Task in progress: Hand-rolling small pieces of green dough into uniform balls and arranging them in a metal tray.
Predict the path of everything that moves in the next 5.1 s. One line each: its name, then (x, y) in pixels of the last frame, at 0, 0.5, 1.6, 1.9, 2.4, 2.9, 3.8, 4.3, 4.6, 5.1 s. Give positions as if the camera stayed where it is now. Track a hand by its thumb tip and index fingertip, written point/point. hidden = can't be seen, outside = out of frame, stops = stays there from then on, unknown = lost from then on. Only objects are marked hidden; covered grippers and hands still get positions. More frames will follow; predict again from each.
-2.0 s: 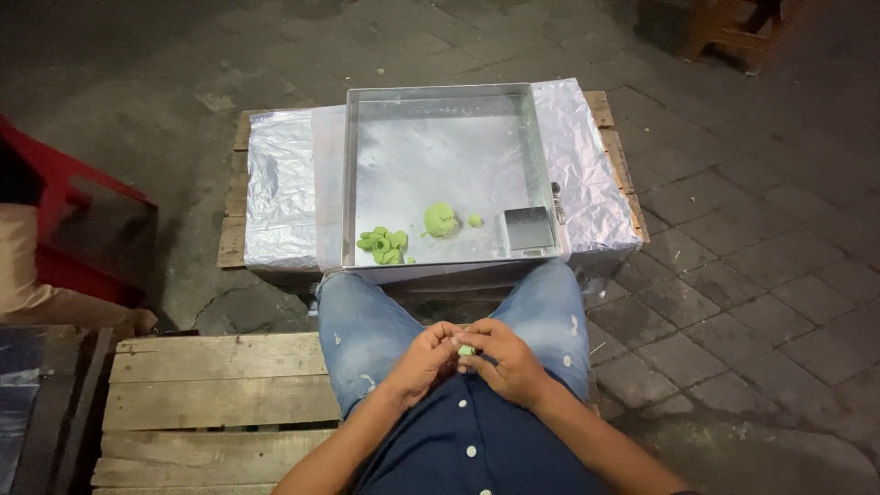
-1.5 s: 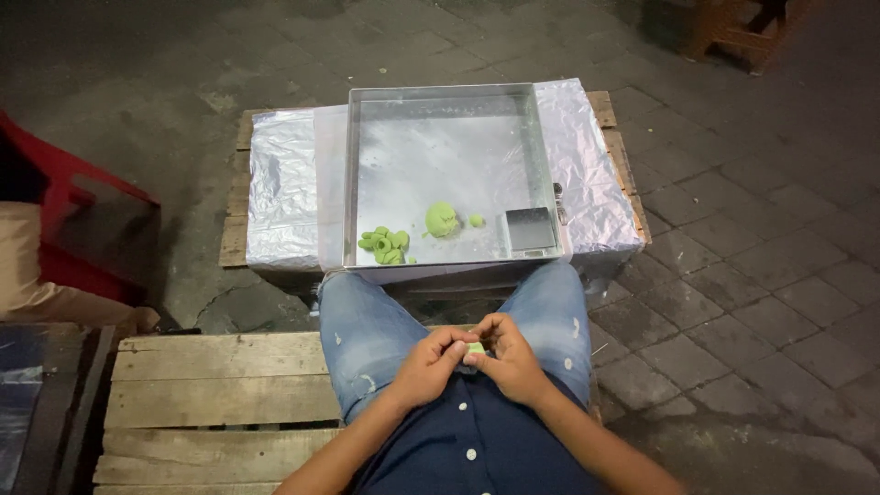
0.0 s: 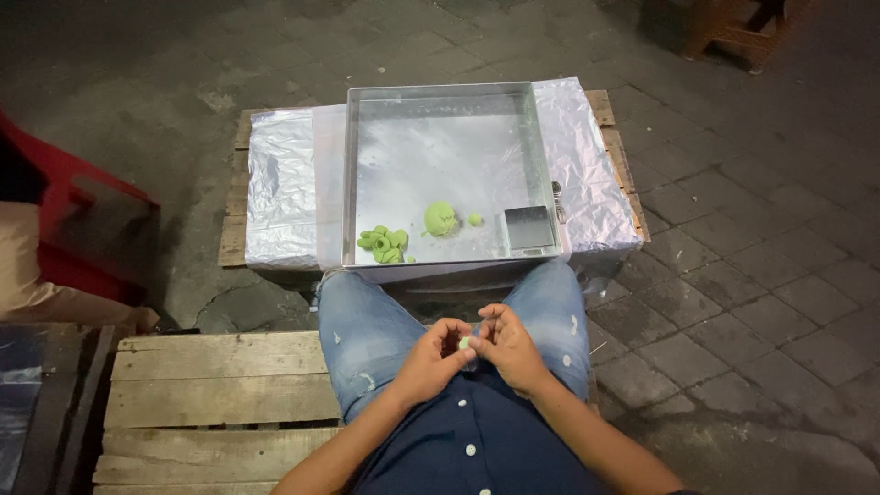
left hand: (471, 354)/(467, 330) (462, 339)/(461, 323) (465, 342)/(471, 329) (465, 348)/(467, 317) (455, 335)/(456, 321) (465, 345)/(465, 320) (467, 346)/(460, 316) (460, 341)/(463, 322) (459, 340)/(467, 329) (475, 357)/(477, 336)
right hand: (468, 339)/(482, 315) (471, 342)/(473, 339) (468, 347)/(466, 341) (465, 346)/(472, 315) (465, 353)/(460, 328) (472, 343)/(483, 325) (470, 348)/(477, 331) (470, 348)/(466, 327) (471, 347)/(469, 336) (472, 342)/(482, 326)

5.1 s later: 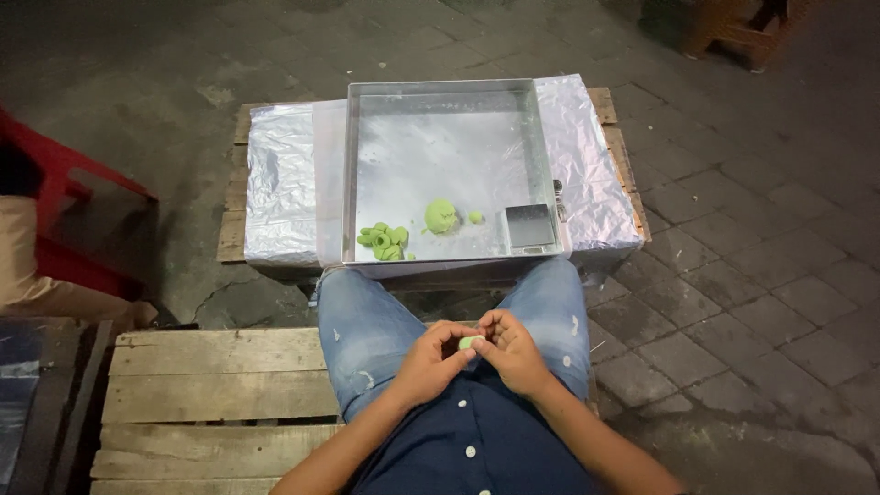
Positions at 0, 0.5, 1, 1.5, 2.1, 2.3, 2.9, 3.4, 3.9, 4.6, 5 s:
small piece of green dough: (469, 342) (466, 341) (464, 339) (475, 328) (444, 309) (442, 312) (455, 314) (434, 306) (458, 321) (450, 339) (452, 335)
left hand: (475, 354)/(477, 333) (461, 336)/(462, 329) (457, 333)/(456, 320) (476, 335)/(476, 323) (403, 252)/(465, 232) (400, 252)/(464, 227) (433, 274)/(493, 250) (386, 256)/(463, 235) (419, 352)/(500, 275) (417, 333)/(488, 280) (422, 338)/(474, 280)
right hand: (472, 339)/(481, 324) (466, 350)/(469, 337) (459, 347)/(463, 322) (474, 344)/(476, 314) (438, 321)/(449, 306) (440, 321)/(444, 314) (465, 318)/(462, 315) (456, 304)/(455, 286) (446, 339)/(483, 255) (448, 323)/(446, 290) (463, 309)/(443, 318)

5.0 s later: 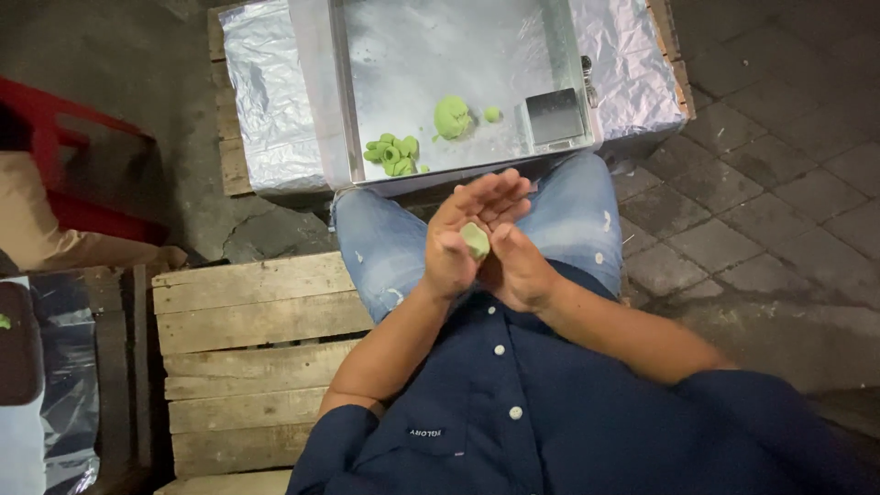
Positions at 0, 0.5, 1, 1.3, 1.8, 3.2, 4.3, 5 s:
small piece of green dough: (474, 239) (474, 250) (481, 238) (480, 237) (482, 236) (479, 236) (472, 234) (463, 222)
left hand: (442, 246)/(495, 176) (498, 285)/(499, 199) (436, 192)/(519, 172) (432, 183)/(507, 163) (417, 197)/(509, 169) (433, 220)/(497, 167) (427, 183)/(504, 167) (409, 175)/(479, 148)
right hand: (485, 209)/(463, 222) (477, 242)/(462, 193) (473, 254)/(474, 204) (470, 262)/(472, 202) (467, 250)/(466, 215) (497, 211)/(465, 204) (484, 232)/(474, 208) (467, 260)/(470, 233)

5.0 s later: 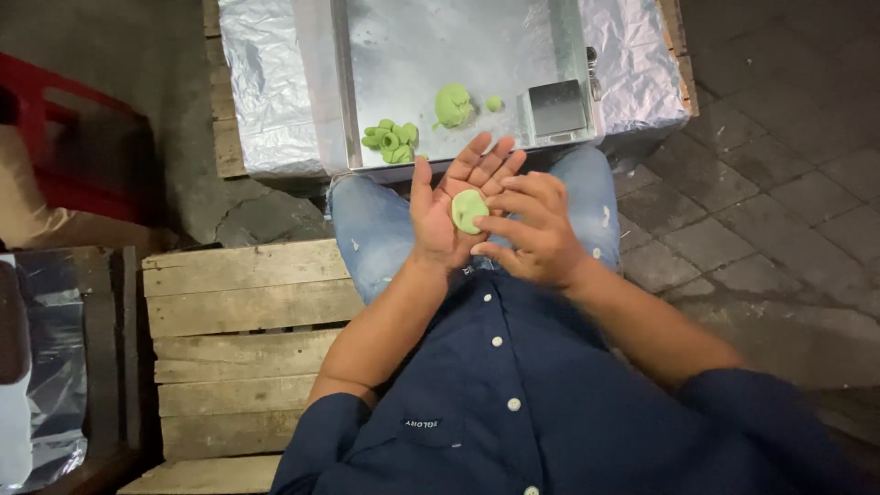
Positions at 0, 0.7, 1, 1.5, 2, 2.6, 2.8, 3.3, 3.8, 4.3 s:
left hand: (415, 162)/(487, 137) (437, 175)/(508, 149) (465, 177)/(480, 148) (438, 182)/(488, 137) (413, 168)/(467, 139) (463, 163)/(500, 144) (433, 151)/(488, 123) (440, 175)/(486, 141) (417, 182)/(458, 154) (409, 177)/(454, 129)
right hand: (472, 251)/(475, 223) (482, 215)/(490, 198) (481, 199)/(474, 192) (479, 213)/(485, 198) (472, 223)/(464, 213) (438, 241)/(457, 149) (468, 231)/(467, 130) (469, 242)/(458, 146) (452, 274)/(435, 183) (457, 286)/(448, 176)

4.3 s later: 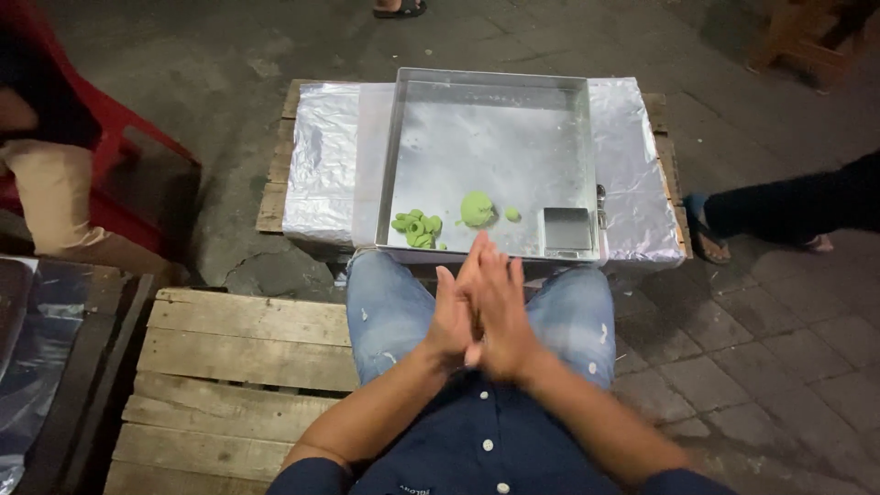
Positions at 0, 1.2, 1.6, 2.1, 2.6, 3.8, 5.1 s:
left hand: (436, 266)/(480, 233) (485, 288)/(531, 255) (498, 277)/(533, 257) (488, 277)/(522, 254) (498, 280)/(524, 255) (470, 281)/(505, 253) (446, 282)/(472, 240)
right hand: (462, 373)/(471, 272) (504, 341)/(512, 249) (498, 373)/(502, 272) (482, 370)/(492, 264) (487, 376)/(495, 267) (491, 337)/(494, 245) (481, 360)/(479, 264)

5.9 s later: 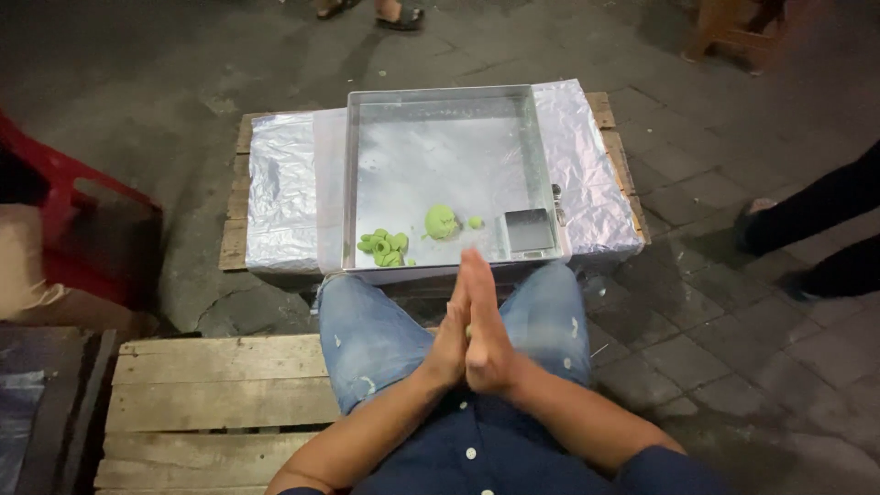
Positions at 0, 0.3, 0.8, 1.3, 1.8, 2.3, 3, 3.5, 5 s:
left hand: (448, 290)/(464, 254) (421, 289)/(441, 244) (422, 286)/(446, 245) (418, 291)/(447, 249) (421, 298)/(451, 257) (442, 294)/(465, 263) (428, 295)/(454, 258) (441, 294)/(465, 264) (447, 299)/(464, 263)
right hand: (477, 365)/(465, 261) (456, 371)/(450, 269) (457, 346)/(449, 264) (460, 321)/(453, 248) (451, 332)/(440, 255) (464, 329)/(457, 250) (461, 323)/(452, 247) (454, 366)/(441, 277) (479, 331)/(472, 259)

